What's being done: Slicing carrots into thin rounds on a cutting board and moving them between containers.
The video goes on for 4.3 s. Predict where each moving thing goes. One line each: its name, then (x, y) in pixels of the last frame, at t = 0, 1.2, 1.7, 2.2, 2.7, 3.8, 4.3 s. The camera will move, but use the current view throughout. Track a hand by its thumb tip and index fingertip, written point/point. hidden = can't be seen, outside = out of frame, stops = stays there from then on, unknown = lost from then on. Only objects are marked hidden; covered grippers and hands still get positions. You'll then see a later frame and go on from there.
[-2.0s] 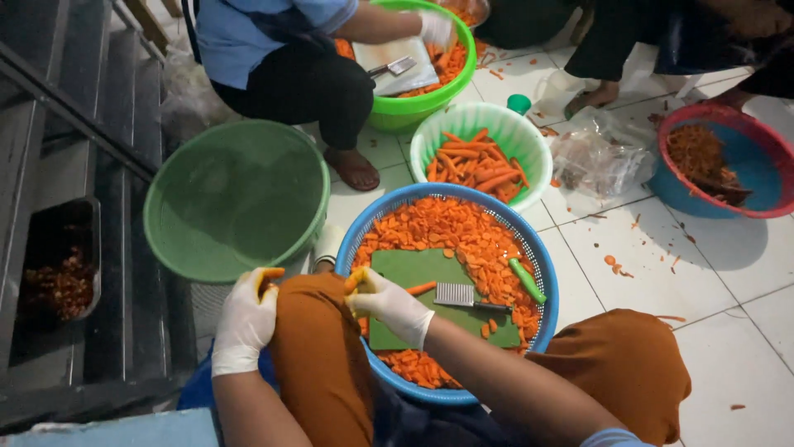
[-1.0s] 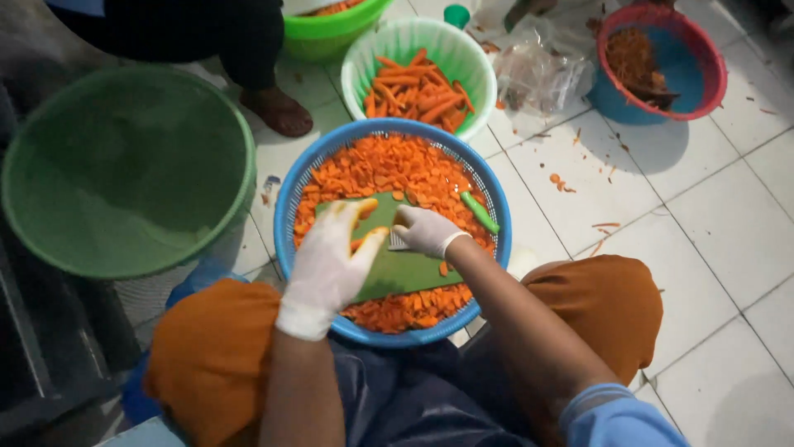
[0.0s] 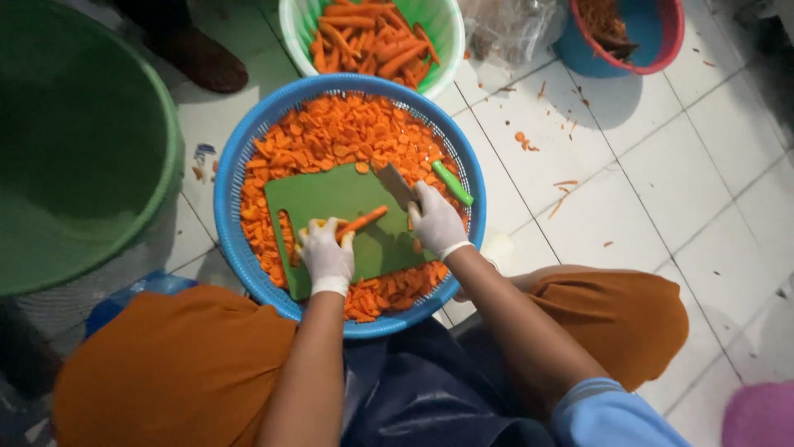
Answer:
crinkle-cut knife with black handle: (402, 192) (365, 190) (365, 198) (363, 207) (362, 204) (353, 212) (350, 208)
right hand: (410, 209)/(414, 200) (392, 211)/(394, 205) (393, 216)/(392, 205) (390, 221)/(391, 209) (391, 217)/(390, 210) (386, 222)/(384, 217) (383, 223)/(380, 214)

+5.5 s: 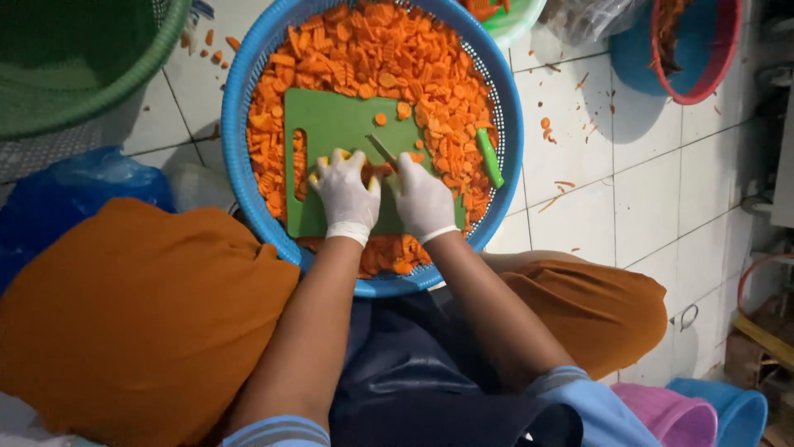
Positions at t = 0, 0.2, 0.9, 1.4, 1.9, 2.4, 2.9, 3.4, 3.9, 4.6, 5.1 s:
crinkle-cut knife with black handle: (386, 154) (389, 152) (381, 149) (385, 146) (378, 149) (376, 152) (377, 151) (382, 146) (362, 159) (372, 152) (436, 150)
whole carrot: (371, 171) (372, 173) (366, 169) (369, 162) (365, 168) (364, 167) (367, 167) (361, 169) (355, 177) (360, 174) (389, 176)
left hand: (378, 179)/(365, 174) (376, 179)/(364, 173) (376, 176)/(364, 171) (375, 173)/(359, 167) (378, 170)/(361, 167) (374, 172)/(358, 165) (372, 173)/(360, 169) (373, 175)/(354, 167) (371, 178)/(350, 171) (369, 183)/(354, 169) (392, 184)/(382, 174)
right hand: (403, 177)/(403, 159) (403, 175)/(404, 164) (396, 171)/(396, 159) (397, 175)/(399, 160) (393, 174)/(392, 167) (389, 177)/(391, 170) (390, 178)/(389, 166) (393, 173)/(396, 165) (375, 180)/(379, 169) (386, 175)/(389, 168) (439, 174)/(444, 164)

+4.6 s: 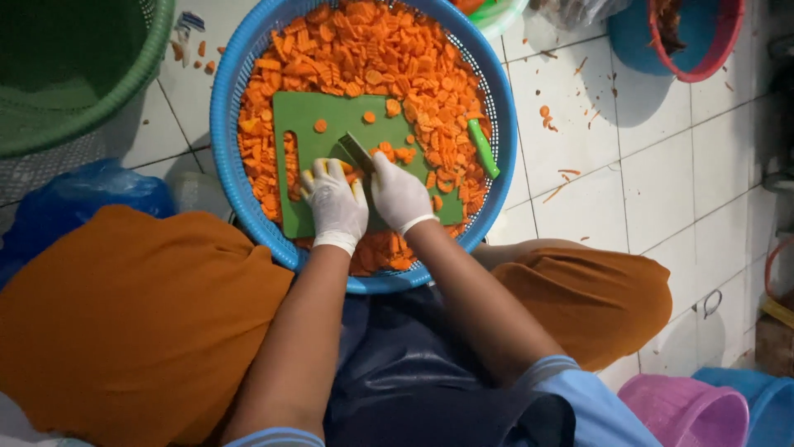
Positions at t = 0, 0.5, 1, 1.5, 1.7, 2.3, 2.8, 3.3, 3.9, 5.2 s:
crinkle-cut knife with black handle: (361, 155) (425, 151) (400, 161) (392, 156) (391, 155) (392, 158) (388, 156) (381, 158) (386, 166) (376, 164)
whole carrot: (351, 178) (379, 178) (380, 176) (380, 178) (379, 175) (378, 175) (376, 179) (372, 178) (374, 179) (366, 178)
left hand: (360, 186)/(344, 173) (382, 186)/(371, 177) (382, 184)/(369, 178) stops
right hand: (376, 178)/(378, 171) (429, 174)/(433, 164) (412, 183)/(415, 171) (409, 180)/(409, 166) (409, 179)/(409, 163) (406, 182)/(407, 166) (403, 180)/(404, 169) (398, 182)/(398, 169) (400, 189)/(402, 173) (394, 181)/(394, 170)

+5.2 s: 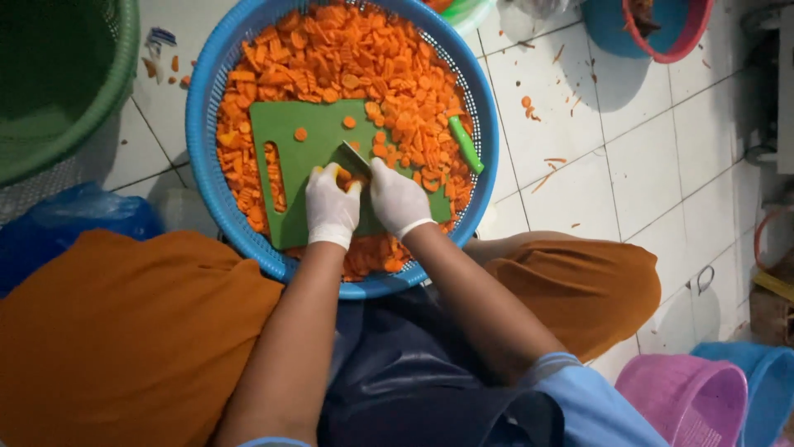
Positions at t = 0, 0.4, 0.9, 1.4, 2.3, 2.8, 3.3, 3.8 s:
crinkle-cut knife with black handle: (356, 163) (354, 166) (355, 159) (355, 160) (411, 160) (451, 242) (543, 223) (561, 214)
whole carrot: (346, 178) (343, 180) (339, 175) (338, 177) (339, 186) (328, 169) (331, 50) hidden
left hand: (357, 183)/(345, 178) (357, 183)/(344, 180) (353, 182)/(342, 179) (349, 183)/(340, 180) (350, 200)/(339, 185) (346, 182)/(333, 168) (356, 72)/(345, 43) (384, 198)/(396, 166)
right hand: (376, 179)/(375, 168) (374, 181)/(374, 174) (372, 181)/(373, 173) (367, 186)/(368, 175) (431, 180)/(427, 167) (479, 265)/(476, 261) (567, 255)/(550, 232) (580, 244)/(560, 226)

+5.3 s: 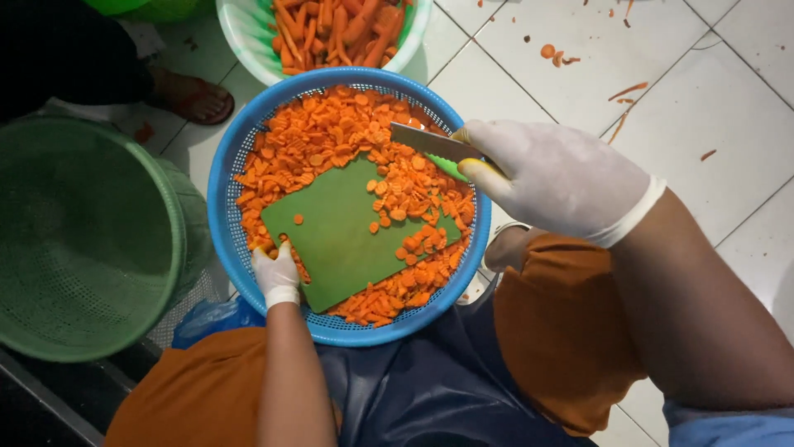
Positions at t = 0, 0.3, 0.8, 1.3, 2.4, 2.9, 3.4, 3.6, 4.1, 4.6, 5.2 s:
crinkle-cut knife with black handle: (444, 147) (445, 150) (443, 156) (434, 161) (431, 152) (434, 154) (425, 150) (418, 152) (417, 155) (429, 130) (456, 128)
green cutting board: (351, 232) (355, 232) (335, 245) (259, 272) (288, 233) (339, 226) (346, 210) stops
knife with green handle: (447, 166) (447, 166) (447, 166) (447, 166) (447, 166) (447, 166) (447, 166) (447, 166) (447, 166) (447, 166) (427, 172)
left hand: (286, 244)/(271, 245) (284, 240)/(278, 235) (251, 251)/(260, 251) (185, 268)/(193, 264) (184, 261)/(194, 258) (257, 249)/(253, 243) (338, 235)/(322, 218) (396, 237)/(386, 223) (412, 273)/(408, 265) (437, 193)/(440, 162) (431, 186)/(438, 175)
right hand: (474, 174)/(466, 140) (477, 175)/(471, 150) (471, 180)/(474, 159) (464, 179)/(469, 167) (458, 172)/(458, 154) (459, 171)/(464, 153) (450, 168)/(452, 149) (444, 169)/(448, 149) (450, 191)/(445, 152) (462, 155)/(460, 137) (490, 154)/(480, 130)

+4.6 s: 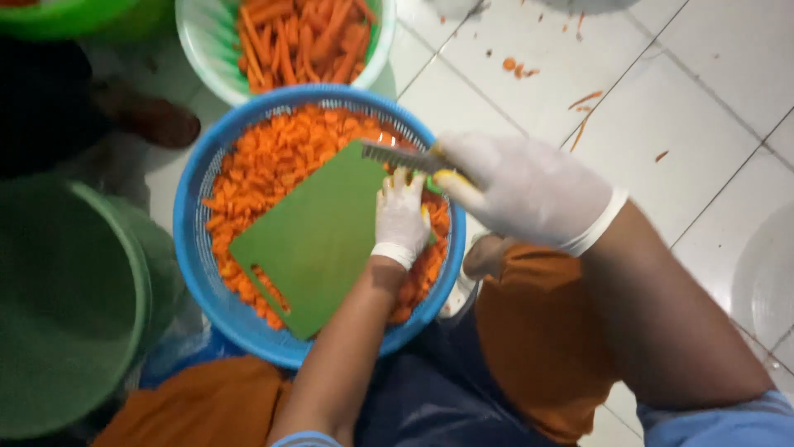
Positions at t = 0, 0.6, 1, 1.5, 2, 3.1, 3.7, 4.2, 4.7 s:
crinkle-cut knife with black handle: (413, 159) (442, 157) (445, 166) (444, 171) (420, 169) (436, 162) (453, 163) (447, 173) (452, 172)
green cutting board: (325, 236) (325, 236) (325, 236) (325, 236) (325, 236) (324, 241) (325, 225) (339, 239) (346, 240)
knife with green handle: (429, 184) (418, 188) (456, 197) (360, 209) (225, 237) (251, 260) stops
left hand: (420, 212)/(422, 180) (414, 203)/(420, 193) (435, 223)/(438, 200) (295, 215)/(294, 202) (197, 273)/(216, 262) (394, 186)/(348, 161) (387, 175)/(358, 138) (408, 192)/(383, 153) (330, 156)/(326, 138)
right hand: (449, 184)/(446, 165) (478, 184)/(466, 157) (502, 255)/(482, 175) (482, 201)/(471, 172) (443, 191)/(438, 172) (476, 217)/(464, 169) (483, 263)/(487, 190) (483, 274)/(471, 186) (476, 278)/(480, 189)

